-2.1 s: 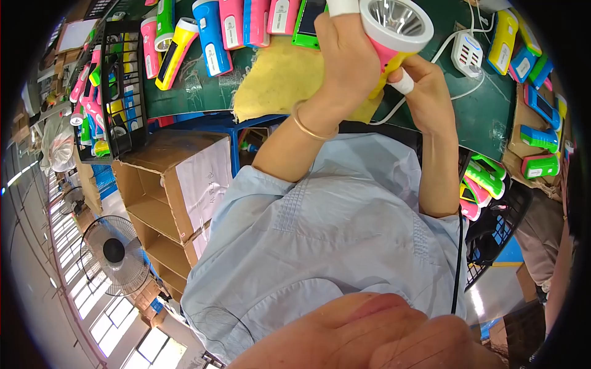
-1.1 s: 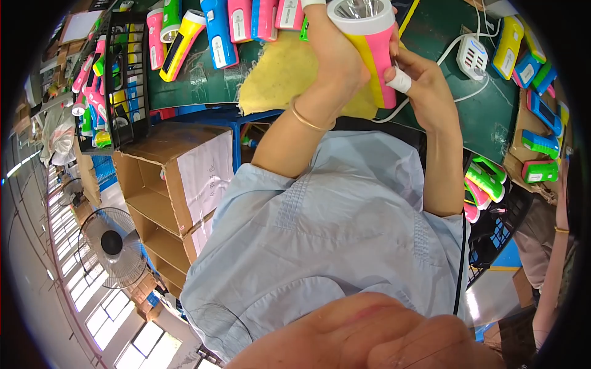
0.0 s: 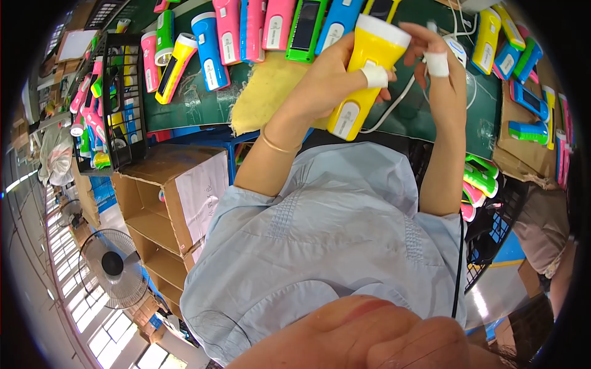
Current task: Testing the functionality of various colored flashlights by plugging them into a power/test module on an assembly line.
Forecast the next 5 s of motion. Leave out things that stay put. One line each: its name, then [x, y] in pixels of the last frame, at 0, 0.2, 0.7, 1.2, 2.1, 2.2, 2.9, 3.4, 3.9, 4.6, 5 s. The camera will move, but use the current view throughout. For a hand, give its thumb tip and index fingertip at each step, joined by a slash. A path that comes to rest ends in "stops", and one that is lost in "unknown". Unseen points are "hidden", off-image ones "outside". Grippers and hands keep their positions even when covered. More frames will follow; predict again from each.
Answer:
yellow and pink flashlight: [366, 78] [370, 98] [373, 96] [371, 61] [360, 56] [358, 58] [542, 88] [542, 97] stops
pink and green flashlight: hidden hidden hidden hidden hidden hidden [170, 3] [444, 103] [358, 54] [319, 6] [339, 41]
white charging cable: [392, 106] [409, 88] [381, 122] [371, 130] [382, 127] [381, 129] [421, 101] [414, 96] [384, 125] [401, 108] [399, 111]
left hand: [384, 75]/[386, 54] [405, 106]/[398, 79] [397, 112]/[384, 79] [368, 40]/[380, 24] [307, 0]/[369, 28] [306, 1]/[368, 27] outside [378, 114]/[380, 99] [359, 20]/[368, 31] outside outside
right hand: [426, 42]/[406, 33] [411, 32]/[387, 28] [385, 40]/[386, 40] [385, 74]/[378, 56] [361, 76]/[356, 65] [360, 73]/[355, 62] [541, 101]/[542, 102] [400, 95]/[405, 71] [405, 97]/[396, 87] [422, 74]/[415, 58] [388, 59]/[384, 50]

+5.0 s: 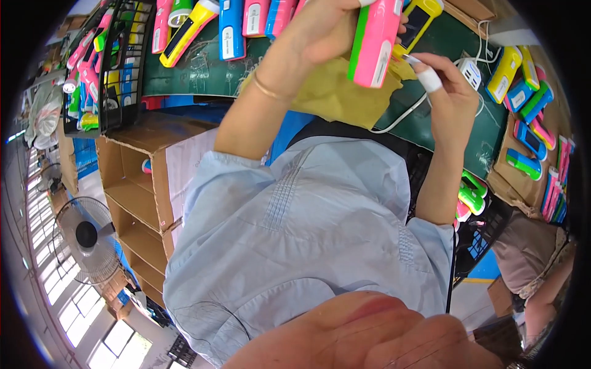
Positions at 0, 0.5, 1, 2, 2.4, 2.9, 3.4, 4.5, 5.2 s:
pink and green flashlight: [377, 37] [371, 52] [394, 114] [380, 75] [383, 65] [390, 86] [391, 133] [395, 97] [392, 61]
white charging cable: [403, 116] [426, 94] [431, 82] [387, 126] [388, 128] [415, 104] [404, 37] [398, 104] [385, 127]
left hand: outside/[396, 0] outside/[400, 3] [397, 135]/[412, 81] [401, 91]/[381, 43] [401, 80]/[378, 29] [414, 98]/[402, 65] [418, 141]/[419, 130] [415, 91]/[417, 80] outside/[410, 31]
right hand: [418, 66]/[416, 57] [371, 132]/[373, 112] [366, 115]/[382, 80] [410, 81]/[409, 82] [405, 73]/[409, 79] [474, 61]/[461, 40] [438, 82]/[407, 71] [446, 82]/[425, 70] [403, 78]/[390, 66]

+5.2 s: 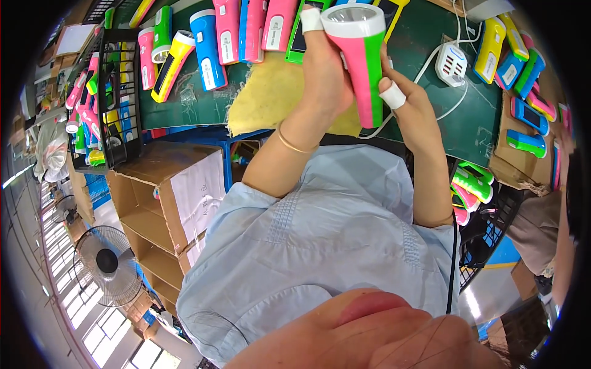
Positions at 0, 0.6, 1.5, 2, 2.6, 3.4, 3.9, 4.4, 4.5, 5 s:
pink and green flashlight: [362, 65] [427, 61] [500, 134] [521, 169] stops
yellow and pink flashlight: hidden hidden [467, 125] [356, 70] [360, 73] [358, 56] [344, 68] [339, 73] [345, 80] [352, 93]
white charging cable: [380, 127] [385, 120] [416, 71] [390, 112] [394, 108] [380, 128] [384, 123] [377, 130] stops
left hand: [299, 13]/[374, 29] outside [378, 110]/[383, 110] [367, 48]/[371, 46] [366, 56]/[370, 43] [372, 32]/[380, 39] [300, 15]/[352, 16] [342, 52]/[354, 46] [362, 67]/[362, 56] [369, 88]/[367, 67]
right hand: [376, 80]/[366, 68] [446, 81]/[422, 75] [419, 76]/[420, 54] [406, 92]/[396, 83] [419, 93]/[419, 70] [390, 90]/[387, 83] [354, 172]/[339, 161] [385, 111]/[388, 105] [394, 113]/[393, 115] [400, 110]/[398, 116]

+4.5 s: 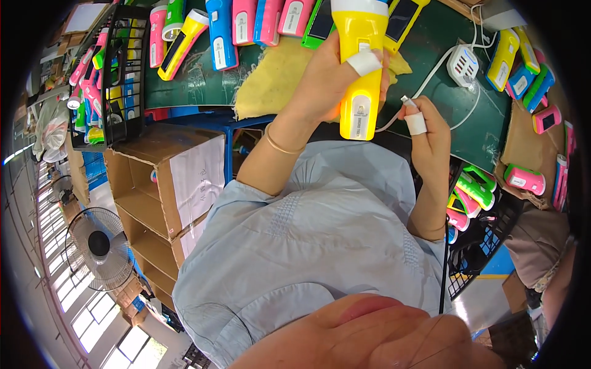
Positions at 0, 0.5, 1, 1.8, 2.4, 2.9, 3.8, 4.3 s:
yellow and pink flashlight: [361, 69] [367, 84] [375, 86] [367, 64] [364, 72] [365, 61] [378, 72] [373, 64]
left hand: [380, 58]/[379, 48] [384, 80]/[383, 61] [391, 105]/[376, 53] [362, 33]/[369, 24] [300, 9]/[377, 31] [305, 2]/[375, 31] outside/[399, 47] outside/[388, 25]
right hand: [407, 109]/[405, 111] [414, 105]/[411, 111] [400, 93]/[402, 100] [413, 108]/[402, 71] [372, 86]/[364, 75] [370, 72]/[362, 65] [379, 93]/[367, 81] [375, 75]/[365, 68]

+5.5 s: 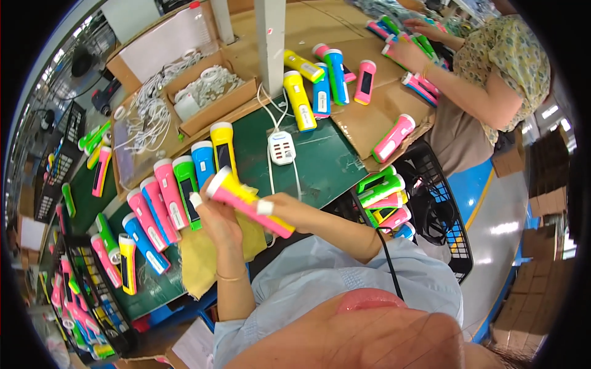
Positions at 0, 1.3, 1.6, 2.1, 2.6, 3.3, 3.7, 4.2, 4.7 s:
yellow and pink flashlight: [248, 202] [395, 112] stops
yellow and pink flashlight: [102, 171] [102, 171] [102, 171] [102, 171] [110, 178] [223, 220] [206, 219] [196, 209] [204, 213]
white charging cable: [272, 235] [330, 127] [336, 156] [272, 218] [276, 221] [266, 188] [273, 181] [273, 219] [269, 222]
white USB charging hub: [282, 148] [312, 131] [293, 141] [278, 149] stops
left hand: [194, 192]/[217, 179] [327, 239]/[350, 219] [385, 309]/[398, 272] [129, 173]/[126, 164] [111, 167]/[112, 173] [241, 204]/[235, 193] [215, 181]/[225, 175] [213, 167]/[196, 161] [202, 170]/[219, 166]
right hand: [257, 204]/[255, 211] [343, 121]/[330, 115] [372, 130]/[345, 118] [276, 196]/[267, 200] [276, 195]/[270, 200] [254, 229]/[248, 214] [276, 208]/[268, 206] [277, 186]/[267, 182] [251, 187]/[248, 182]

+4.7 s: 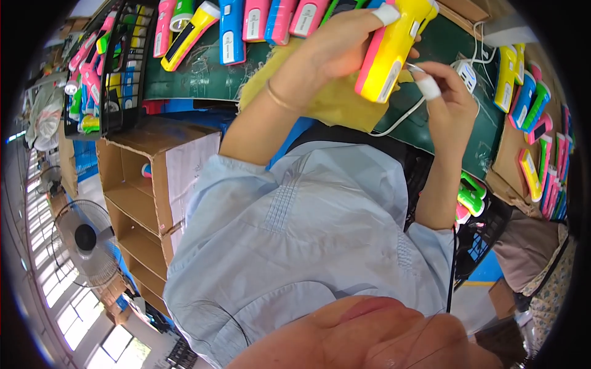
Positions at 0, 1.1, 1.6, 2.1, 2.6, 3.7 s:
yellow and pink flashlight: [392, 48] [392, 140] [370, 80] [382, 76] [384, 68] [389, 62]
white charging cable: [401, 120] [433, 90] [389, 130] [395, 125] [396, 124] [390, 130]
left hand: [393, 9]/[408, 25] [382, 148]/[400, 111] [392, 95]/[374, 55] [394, 95]/[382, 48] [395, 92]/[378, 37] outside/[389, 10]
right hand: [420, 75]/[421, 68] [377, 119]/[388, 92] [414, 111]/[406, 114] [405, 84]/[401, 84] [402, 81]/[398, 82] [379, 78]/[376, 65]

